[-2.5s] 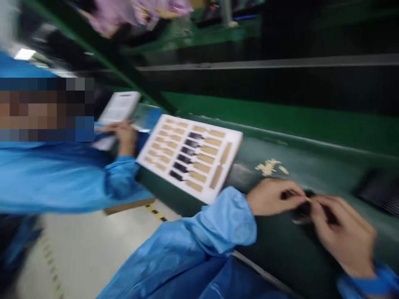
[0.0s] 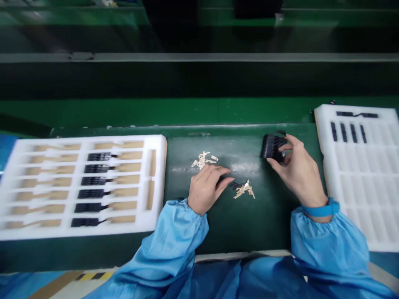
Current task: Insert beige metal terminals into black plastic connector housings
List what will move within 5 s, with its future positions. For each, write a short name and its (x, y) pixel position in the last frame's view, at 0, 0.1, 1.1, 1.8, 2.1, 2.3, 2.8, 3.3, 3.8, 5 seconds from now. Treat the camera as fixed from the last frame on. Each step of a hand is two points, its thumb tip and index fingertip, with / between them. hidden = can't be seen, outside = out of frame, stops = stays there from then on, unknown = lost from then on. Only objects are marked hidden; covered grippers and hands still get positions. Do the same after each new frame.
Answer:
flat black plastic housing: hidden hidden (264, 141) (249, 163) (236, 167) (237, 167) (235, 171) (237, 170) (230, 167) (234, 169)
left hand: (232, 178)/(228, 172) (232, 178)/(228, 172) (227, 174)/(228, 171) (230, 171)/(237, 170) (235, 174)/(226, 170) (236, 175)/(228, 171) (235, 176)/(233, 174) (237, 179)/(234, 177) (233, 173)/(228, 175) (235, 179)/(232, 178)
right hand: (270, 158)/(280, 136) (271, 158)/(280, 135) (266, 155)/(270, 135) (248, 173)/(249, 160) (243, 174)/(248, 168) (240, 173)/(244, 173) (241, 173)/(244, 174) (241, 174)/(245, 174) (239, 170)/(247, 171) (236, 175)/(243, 173)

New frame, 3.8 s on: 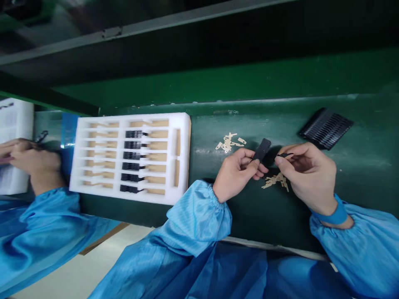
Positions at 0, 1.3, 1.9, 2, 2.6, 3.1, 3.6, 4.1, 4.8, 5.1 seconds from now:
flat black plastic housing: (262, 152) (267, 155) (266, 155) (266, 154) (267, 155) (267, 155) (265, 154) (267, 154) (271, 157) (263, 157)
left hand: (266, 160)/(259, 161) (268, 167)/(263, 165) (267, 167)/(264, 164) (267, 167)/(264, 165) (268, 167)/(264, 165) (266, 167)/(265, 165) (270, 165)/(261, 166) (274, 168)/(264, 166) (274, 167)/(264, 166) (265, 165)/(257, 164)
right hand: (276, 157)/(286, 159) (269, 163)/(279, 160) (269, 162)/(279, 161) (269, 162)/(279, 161) (270, 162)/(277, 161) (269, 161)/(277, 158) (285, 156)/(291, 143) (266, 166)/(272, 164) (268, 163)/(273, 163) (275, 159)/(281, 149)

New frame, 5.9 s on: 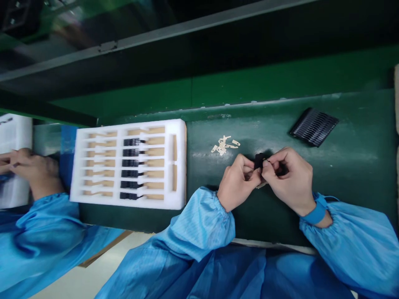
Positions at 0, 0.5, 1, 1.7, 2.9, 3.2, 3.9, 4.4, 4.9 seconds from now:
flat black plastic housing: (260, 161) (260, 168) (260, 160) (264, 161) (264, 169) (263, 169) (264, 169) (264, 168) (264, 165)
left hand: (261, 170)/(251, 171) (257, 171)/(254, 168) (264, 166)/(253, 168) (264, 167)/(256, 167) (259, 170)/(261, 172) (260, 170)/(260, 173) (261, 171)/(259, 175) (259, 170)/(255, 172) (259, 168)/(255, 169)
right hand: (266, 162)/(270, 166) (266, 161)/(270, 163) (275, 155)/(277, 161) (271, 158)/(275, 163) (280, 158)/(283, 158) (278, 159)/(281, 163) (277, 158)/(278, 161) (276, 156)/(279, 162) (276, 153)/(276, 157)

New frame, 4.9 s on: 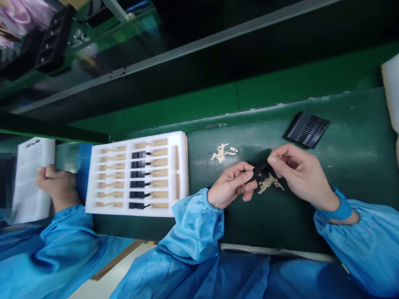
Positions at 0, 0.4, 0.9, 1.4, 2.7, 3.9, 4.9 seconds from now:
flat black plastic housing: (259, 169) (255, 180) (267, 175) (234, 187) (247, 174) (247, 101) (247, 101)
flat black plastic housing: hidden hidden hidden hidden hidden (258, 166) (244, 151)
left hand: (255, 173)/(253, 174) (257, 182)/(257, 184) (256, 180)/(258, 181) (258, 181)/(257, 184) (259, 169)/(257, 172) (261, 170)/(261, 163) (243, 155)/(241, 155)
right hand: (269, 157)/(271, 161) (267, 171)/(259, 178) (262, 173)/(253, 172) (271, 172)/(257, 178) (262, 161)/(261, 163) (270, 175)/(262, 169) (271, 174)/(275, 171)

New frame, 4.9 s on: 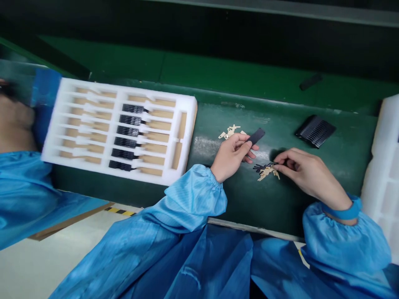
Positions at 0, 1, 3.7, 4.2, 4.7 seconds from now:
flat black plastic housing: (255, 138) (248, 132) hidden hidden (248, 153)
small black and gold terminal strip: (269, 165) hidden (260, 146) (257, 148) (261, 152)
right hand: (271, 165)/(274, 164) (276, 154)/(265, 142) (257, 153)/(258, 152) (256, 153)/(254, 152) (265, 154)/(261, 154)

